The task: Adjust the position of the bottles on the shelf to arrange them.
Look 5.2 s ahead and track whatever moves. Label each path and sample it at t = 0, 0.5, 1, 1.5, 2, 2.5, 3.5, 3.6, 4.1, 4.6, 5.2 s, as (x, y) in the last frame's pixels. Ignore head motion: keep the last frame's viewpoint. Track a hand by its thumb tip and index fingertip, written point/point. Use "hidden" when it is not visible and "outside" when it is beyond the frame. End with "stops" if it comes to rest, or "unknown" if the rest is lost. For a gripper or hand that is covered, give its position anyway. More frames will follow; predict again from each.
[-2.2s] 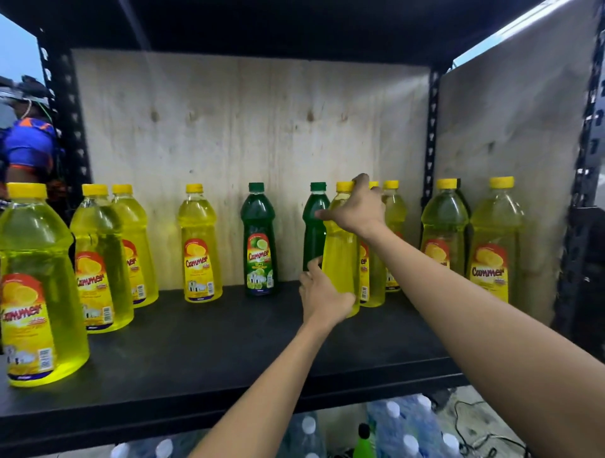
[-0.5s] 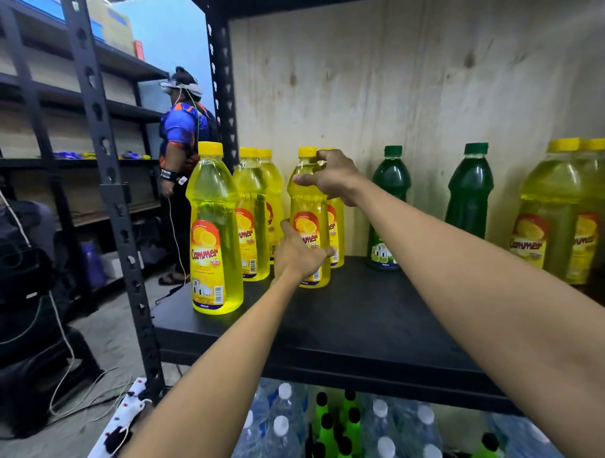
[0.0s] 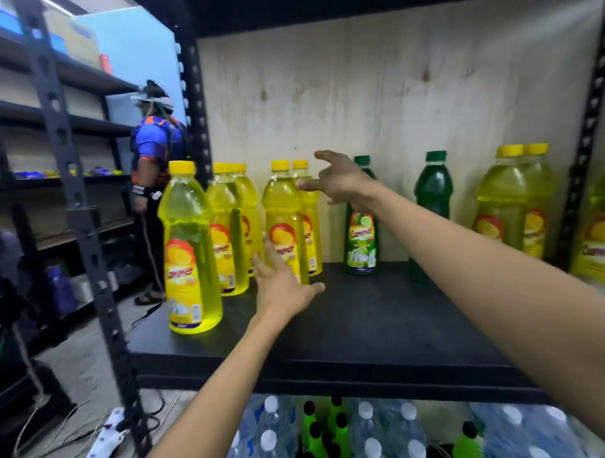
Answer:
yellow dish soap bottle: (501, 210) (501, 210) (468, 224) (279, 245) (275, 246) (273, 254) stops
green dish soap bottle: (433, 200) (433, 200) (433, 200) (433, 200) (433, 200) (436, 221) (371, 225) (363, 227) (363, 226) (369, 225) (369, 225)
yellow dish soap bottle: (591, 231) (591, 231) (591, 231) (591, 231) (591, 231) (591, 231) (591, 231) (591, 231) (591, 231) (591, 231) outside
left hand: (324, 284)/(264, 236) (480, 274)/(452, 241) (512, 287)/(443, 240) (322, 288)/(259, 266) (313, 292)/(244, 259) (410, 273)/(399, 244) (408, 262)/(353, 240) (399, 260)/(342, 242) (390, 264)/(341, 242) (533, 276)/(522, 237) outside/(572, 248)
right hand: (294, 185)/(311, 157) (476, 188)/(527, 159) (448, 186)/(473, 159) (252, 212)/(287, 173) (250, 216)/(282, 181) (414, 201)/(455, 183) (372, 210)/(366, 174) (362, 212)/(358, 175) (370, 214)/(362, 175) (585, 188)/(583, 158) (583, 191)/outside

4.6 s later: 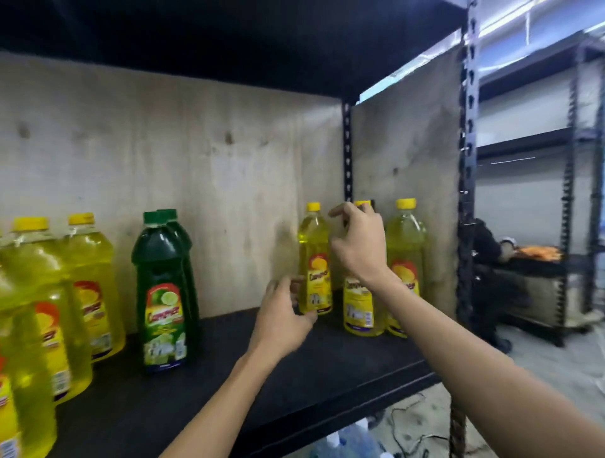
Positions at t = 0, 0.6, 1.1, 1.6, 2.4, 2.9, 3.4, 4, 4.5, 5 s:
yellow dish soap bottle: (364, 279) (360, 270) (242, 261) (246, 258) (246, 268) stops
green dish soap bottle: (372, 205) (372, 205) (372, 205) (372, 205) (372, 205) (375, 261) (346, 255) (155, 315) stops
left hand: (316, 313)/(306, 281) (382, 302)/(345, 281) (265, 295)/(220, 277) (267, 291)/(227, 275) (343, 282)/(337, 265) (378, 290)/(364, 283) (359, 293)/(320, 268) (197, 352)/(131, 321) (190, 354)/(113, 312) (389, 310)/(361, 281)
right hand: (337, 239)/(334, 216) (338, 240)/(355, 204) (229, 246)/(246, 200) (238, 242)/(242, 219) (345, 226)/(348, 201) (358, 221)/(372, 200) (317, 231)/(336, 179) (129, 265)/(174, 209) (146, 261)/(181, 204) (391, 241)/(430, 214)

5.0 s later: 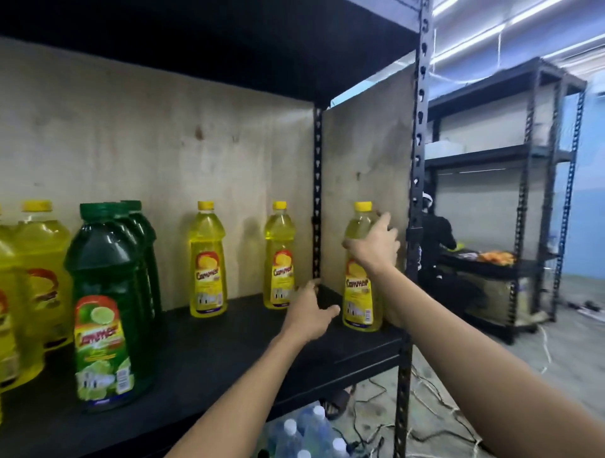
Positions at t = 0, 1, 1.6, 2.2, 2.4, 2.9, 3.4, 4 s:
yellow dish soap bottle: (363, 268) (209, 268) (209, 262) (202, 270) stops
yellow dish soap bottle: (279, 256) (279, 256) (279, 256) (280, 252) (283, 256) (257, 286) (215, 284) (216, 283)
left hand: (338, 305)/(317, 278) (236, 300)/(184, 275) (234, 315)/(173, 277) (301, 292)/(267, 272) (299, 294)/(270, 278) (281, 344)/(241, 322) (242, 342)/(204, 323) (237, 342)/(199, 318)
right hand: (343, 241)/(380, 218) (197, 253)/(200, 224) (204, 254)/(217, 223) (263, 232)/(279, 222) (266, 232)/(281, 225) (229, 248)/(251, 237) (184, 248)/(219, 232) (186, 255)/(225, 236)

